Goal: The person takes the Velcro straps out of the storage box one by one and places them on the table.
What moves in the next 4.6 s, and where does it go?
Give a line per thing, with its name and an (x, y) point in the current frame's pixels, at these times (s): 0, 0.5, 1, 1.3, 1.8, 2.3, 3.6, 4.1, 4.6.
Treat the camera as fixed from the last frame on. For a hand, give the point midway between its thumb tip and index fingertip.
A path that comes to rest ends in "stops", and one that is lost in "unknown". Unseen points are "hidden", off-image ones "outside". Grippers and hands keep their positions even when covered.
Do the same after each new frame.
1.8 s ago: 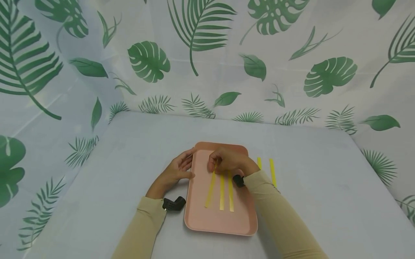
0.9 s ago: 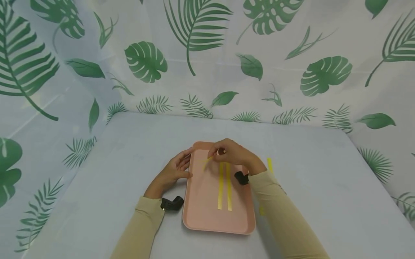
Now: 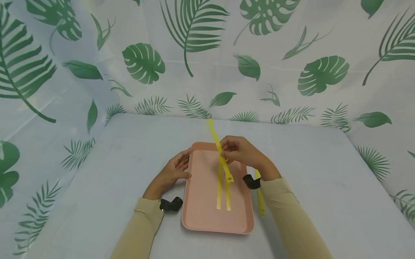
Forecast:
yellow Velcro strap: (220, 153) (231, 151) (246, 156) (253, 160) (263, 165) (275, 171) (288, 184) (291, 188) (290, 183)
right hand: (227, 153) (238, 152) (250, 154) (256, 157) (266, 161) (276, 167) (288, 180) (288, 183) (288, 184)

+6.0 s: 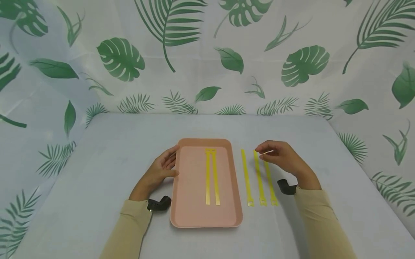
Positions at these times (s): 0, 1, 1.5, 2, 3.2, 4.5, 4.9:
yellow Velcro strap: (208, 176) (208, 176) (208, 176) (208, 176) (208, 176) (203, 178) (196, 169)
right hand: (265, 154) (246, 153) (239, 154) (231, 155) (212, 158) (214, 166) (213, 159)

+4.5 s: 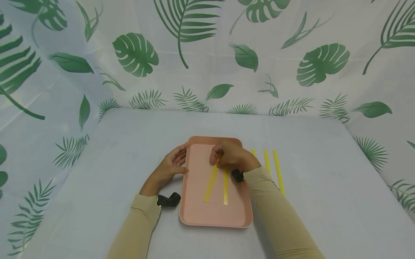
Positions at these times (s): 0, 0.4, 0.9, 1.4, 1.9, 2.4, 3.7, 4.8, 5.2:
yellow Velcro strap: (213, 176) (207, 168) (219, 162) (217, 151) (222, 147) (231, 147) (260, 156) (278, 166) (282, 170)
right hand: (224, 165) (223, 158) (222, 148) (225, 149) (231, 150) (238, 150) (265, 152) (283, 163) (286, 165)

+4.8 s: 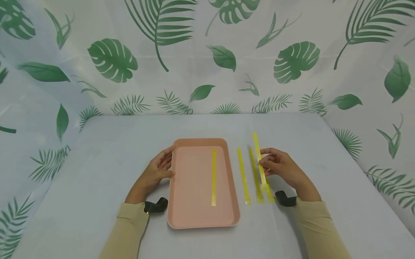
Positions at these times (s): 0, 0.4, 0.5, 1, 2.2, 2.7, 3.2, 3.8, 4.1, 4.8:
yellow Velcro strap: (260, 162) (266, 165) (268, 166) (274, 168) (276, 174) (257, 154) stops
right hand: (266, 158) (270, 161) (271, 161) (277, 165) (280, 169) (279, 162) (270, 160) (256, 157) (251, 156) (242, 154)

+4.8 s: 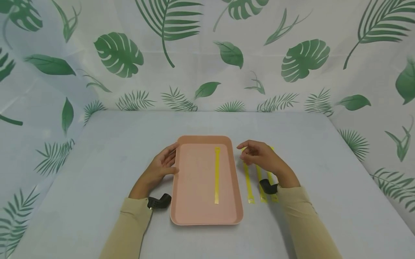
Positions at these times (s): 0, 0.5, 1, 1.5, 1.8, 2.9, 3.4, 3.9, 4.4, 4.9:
yellow Velcro strap: (217, 175) (217, 175) (217, 175) (217, 175) (217, 175) (211, 173) (208, 169) (207, 158) (214, 152) (223, 152)
right hand: (246, 153) (238, 150) (229, 151) (223, 157) (222, 161) (222, 164) (218, 165) (219, 159) (223, 156) (230, 151)

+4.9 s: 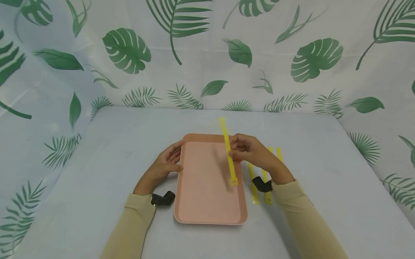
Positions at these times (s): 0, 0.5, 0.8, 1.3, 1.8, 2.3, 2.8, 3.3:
yellow Velcro strap: (228, 152) (240, 154) (247, 157) (260, 162) (271, 166) (278, 168) (284, 171) (291, 173)
right hand: (236, 151) (247, 151) (253, 154) (266, 159) (277, 161) (284, 164) (291, 166) (297, 168)

